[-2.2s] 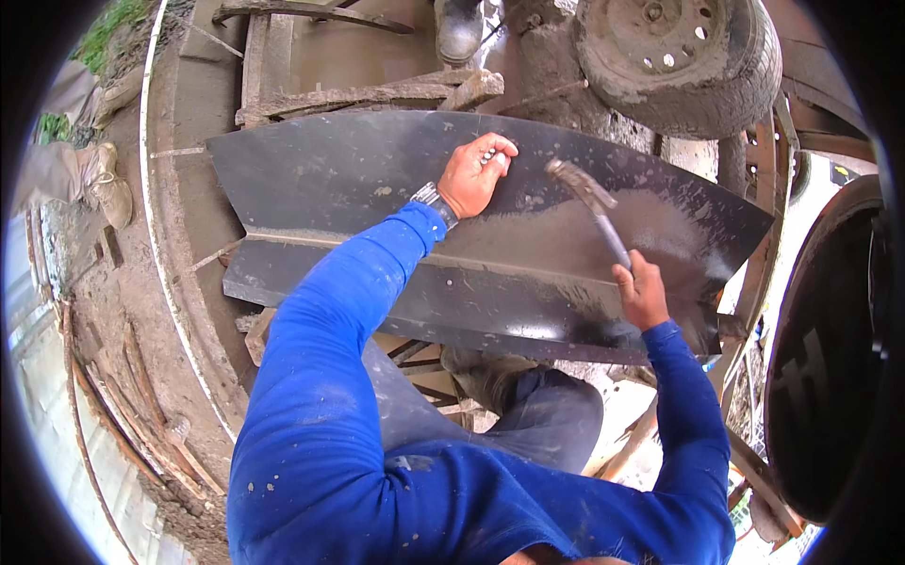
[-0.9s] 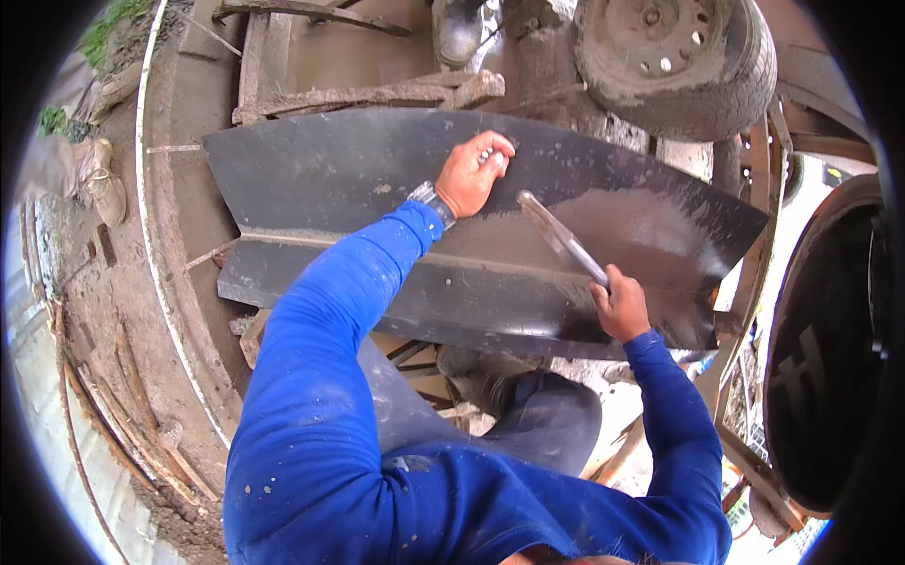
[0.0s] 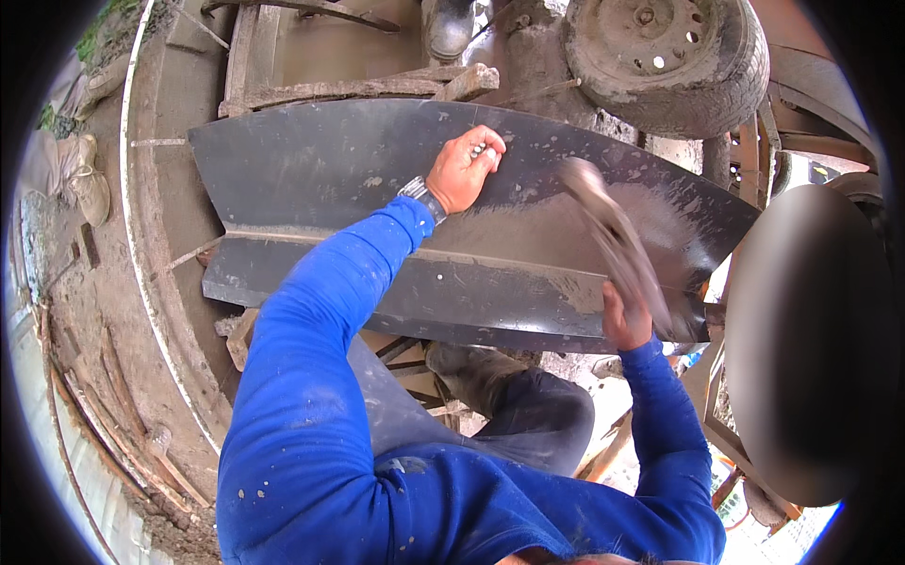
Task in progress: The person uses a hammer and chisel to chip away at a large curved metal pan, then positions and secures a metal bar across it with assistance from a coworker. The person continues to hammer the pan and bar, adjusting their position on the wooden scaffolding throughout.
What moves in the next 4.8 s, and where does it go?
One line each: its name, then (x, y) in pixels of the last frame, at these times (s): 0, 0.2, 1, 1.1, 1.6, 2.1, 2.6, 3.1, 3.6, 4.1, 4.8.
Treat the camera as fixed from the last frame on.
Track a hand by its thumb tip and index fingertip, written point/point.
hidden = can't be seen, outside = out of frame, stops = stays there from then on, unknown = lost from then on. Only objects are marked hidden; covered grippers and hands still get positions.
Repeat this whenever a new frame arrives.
claw hammer with metal handle: (617, 237) (562, 235) (573, 244) (556, 229) (571, 237) (612, 314) (578, 377) (654, 359) (656, 351) (658, 350) (609, 373)
bunch of metal nails: (477, 150) (479, 153) (482, 147) (474, 148) (445, 147) (456, 108) (474, 110) hidden hidden hidden hidden
left hand: (491, 155)/(501, 154) (491, 155)/(500, 156) (492, 154)/(501, 153) (485, 154)/(494, 153) (460, 149)/(468, 147) (475, 122)/(475, 100) (485, 128)/(476, 104) (503, 140)/(489, 116) (512, 143)/(498, 119) (524, 142)/(510, 116) (353, 371)/(359, 363)
right hand: (594, 284)/(610, 281) (583, 278)/(601, 282) (579, 290)/(594, 288) (583, 273)/(600, 278) (595, 282)/(612, 286) (591, 364)/(589, 369) (579, 415)/(579, 421) (641, 353)/(636, 352) (646, 342)/(636, 344) (650, 342)/(641, 344) (607, 415)/(619, 419)

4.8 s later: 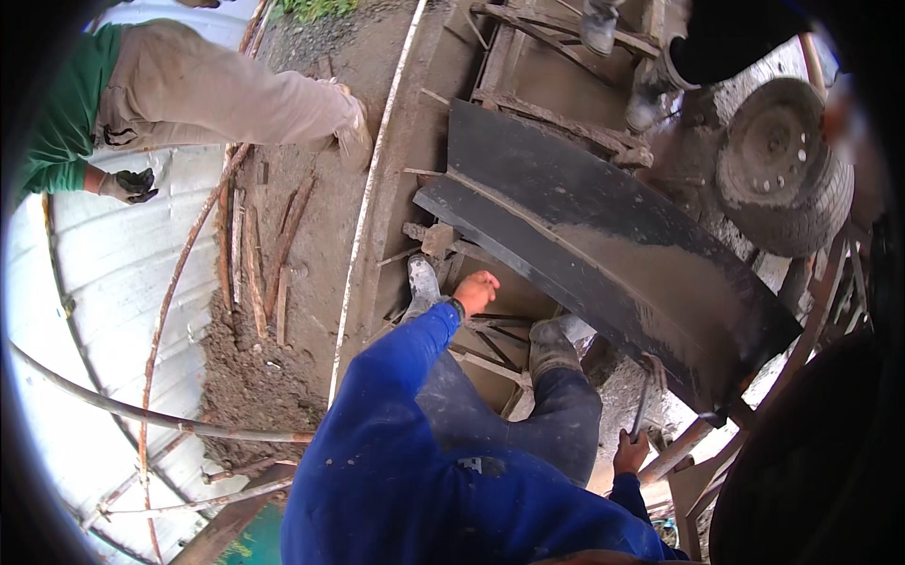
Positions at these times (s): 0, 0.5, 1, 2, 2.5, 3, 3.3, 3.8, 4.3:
claw hammer with metal handle: (642, 401) (564, 313) (531, 351) (679, 335) (613, 335) (308, 104) (437, 131) (420, 198) (357, 130)
bunch of metal nails: hidden (446, 316) (365, 289) hidden hidden hidden hidden (120, 213) (137, 48)
left hand: (491, 289)/(496, 288) (446, 323)/(457, 316) (375, 291)/(376, 289) (217, 331)/(214, 325) (249, 288)/(249, 288) (176, 179)/(176, 182) (163, 211)/(166, 213) (121, 200)/(120, 200) (144, 31)/(143, 38)
right hand: (623, 432)/(629, 442) (557, 367)/(570, 372) (518, 411)/(531, 414) (669, 372)/(671, 371) (624, 381)/(632, 371) (292, 148)/(332, 119) (436, 252)/(482, 241) (416, 259)/(429, 277) (338, 166)/(345, 182)

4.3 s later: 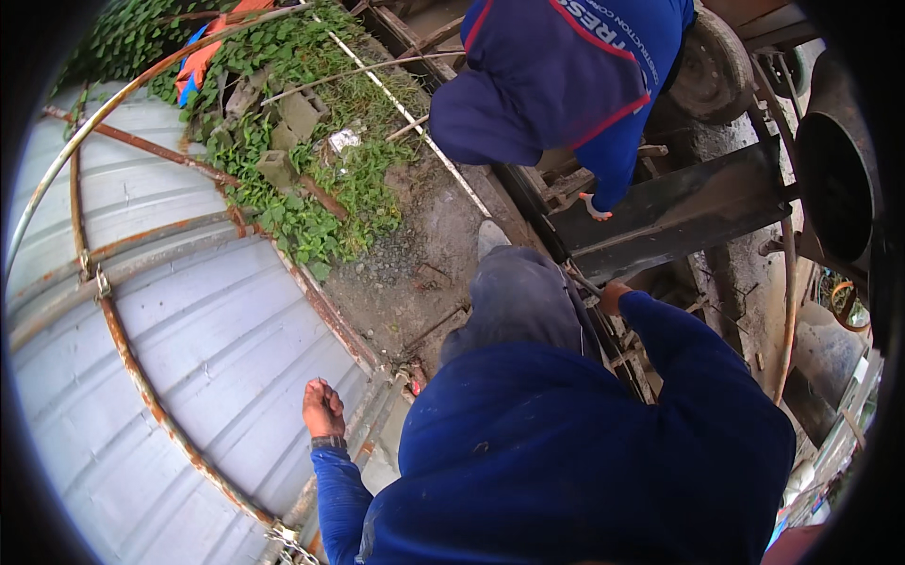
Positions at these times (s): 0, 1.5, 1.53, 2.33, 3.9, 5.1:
claw hammer with metal handle: (585, 282) (494, 346) (495, 337) (516, 320) (582, 299) (482, 358)
bunch of metal nails: (328, 397) hidden hidden hidden hidden (651, 76)
left hand: (314, 380)/(320, 385) (374, 94)/(372, 99) (375, 92)/(373, 97) (471, 25)/(464, 27) (605, 51)/(597, 54) (645, 85)/(648, 78)
right hand: (606, 305)/(611, 308) (467, 376)/(468, 381) (470, 369)/(470, 374) (492, 317)/(491, 318) (559, 283)/(564, 288) (465, 349)/(467, 349)

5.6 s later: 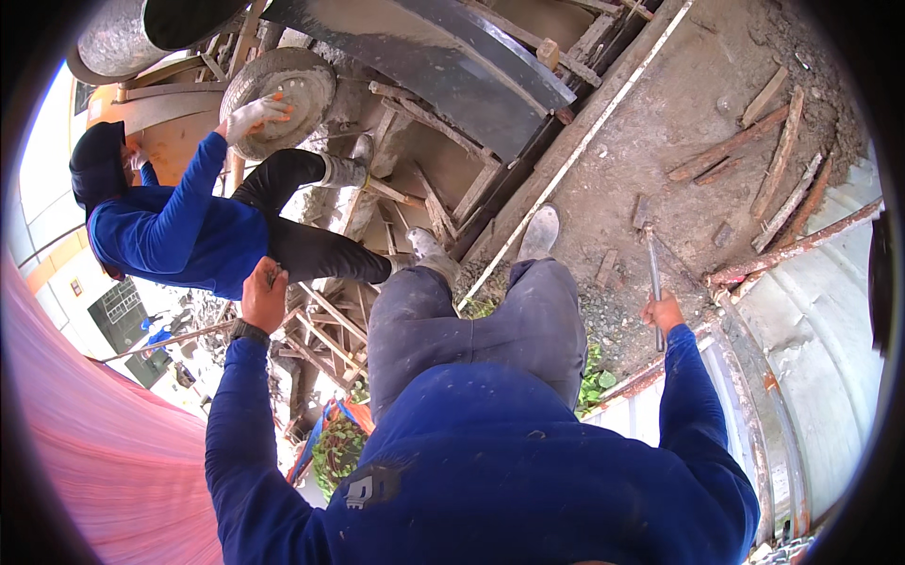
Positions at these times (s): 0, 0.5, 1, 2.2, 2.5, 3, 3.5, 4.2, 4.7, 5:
claw hammer with metal handle: (655, 271) (653, 290) (635, 265) (637, 273) (645, 298) (628, 278) (635, 259) (605, 215) (580, 182) (541, 168)
bunch of metal nails: (270, 275) (303, 275) (326, 324) (312, 322) (317, 311) (331, 326) (344, 308) (361, 284) (362, 283) (366, 275)
left hand: (282, 273)/(274, 274) (315, 275)/(307, 278) (333, 322)/(328, 323) (319, 320)/(313, 320) (326, 311)/(319, 311) (337, 326)/(331, 326) (363, 352)/(364, 353) (366, 284)/(367, 284) (365, 281)/(365, 283) (368, 273)/(369, 276)
right hand: (649, 306)/(649, 299) (652, 323)/(652, 323) (641, 306)/(640, 295) (635, 304)/(633, 299) (643, 327)/(641, 329) (629, 306)/(629, 305) (645, 290)/(642, 289) (652, 279)/(662, 276) (605, 217)/(609, 214) (569, 202)/(574, 195)

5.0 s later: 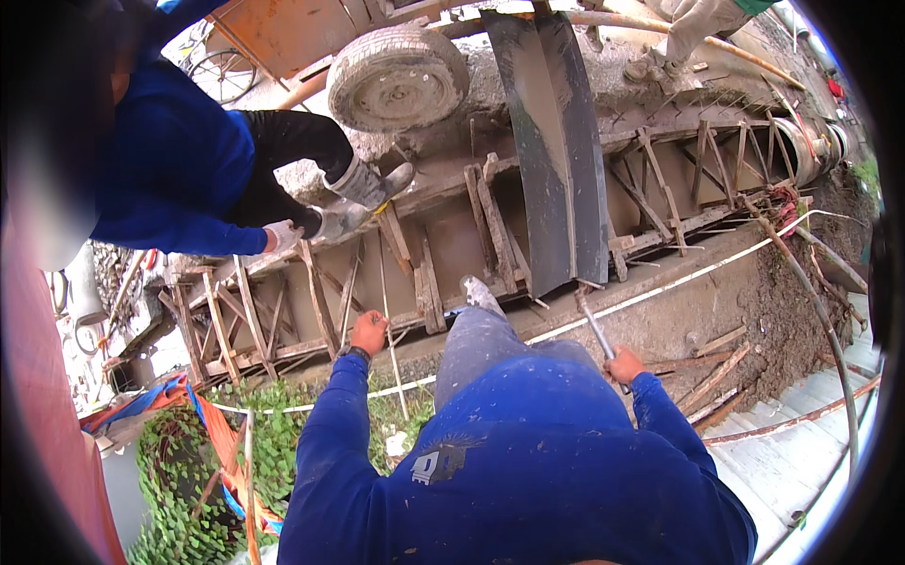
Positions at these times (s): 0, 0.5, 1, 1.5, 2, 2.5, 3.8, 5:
claw hammer with metal handle: (598, 332) (533, 250) (548, 198) (533, 214) (441, 64) (399, 28) (394, 26) (424, 20)
bunch of metal nails: (379, 321) (390, 305) (420, 337) (420, 307) (387, 211) hidden (348, 62) (336, 59)
left hand: (386, 321)/(380, 323) (400, 305)/(395, 310) (428, 336)/(423, 340) (427, 306)/(423, 311) (391, 209)/(392, 213) (337, 78)/(337, 80) (349, 60)/(349, 57) (340, 57)/(337, 56)
right hand: (607, 366)/(609, 362) (555, 284)/(561, 283) (565, 259)/(567, 254) (549, 252)/(553, 249) (454, 98)/(460, 94) (396, 40)/(403, 34) (396, 53)/(399, 45) (418, 25)/(421, 26)

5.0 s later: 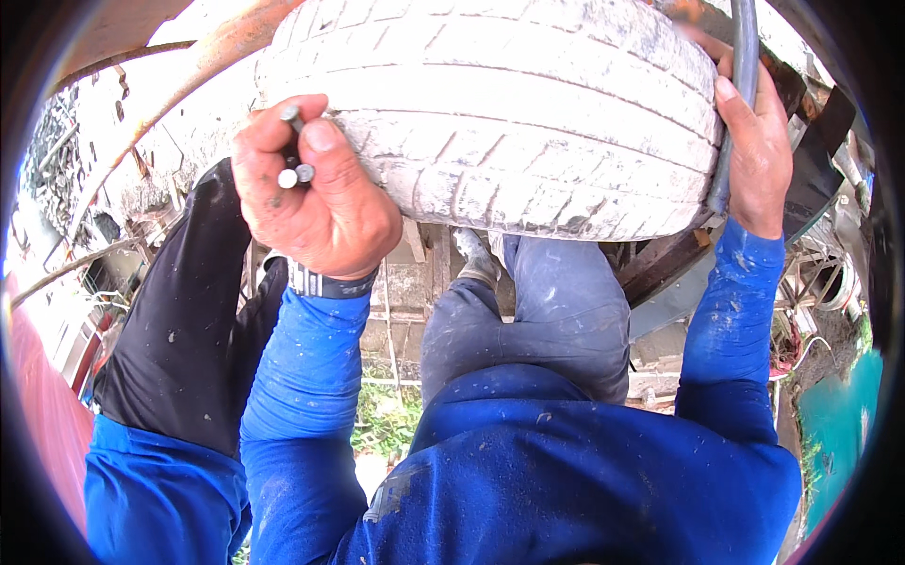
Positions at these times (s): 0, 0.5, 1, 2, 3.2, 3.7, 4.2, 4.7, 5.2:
claw hammer with metal handle: (744, 64) hidden hidden (605, 272) (540, 311) (536, 328) (532, 340) (502, 337) (506, 336)
bunch of metal nails: (294, 153) (246, 106) (348, 252) (383, 297) hidden hidden (607, 50) (653, 400) (597, 368)
left hand: (314, 124)/(292, 108) (297, 78)/(286, 48) (315, 221)/(328, 211) (391, 296)/(388, 293) unknown

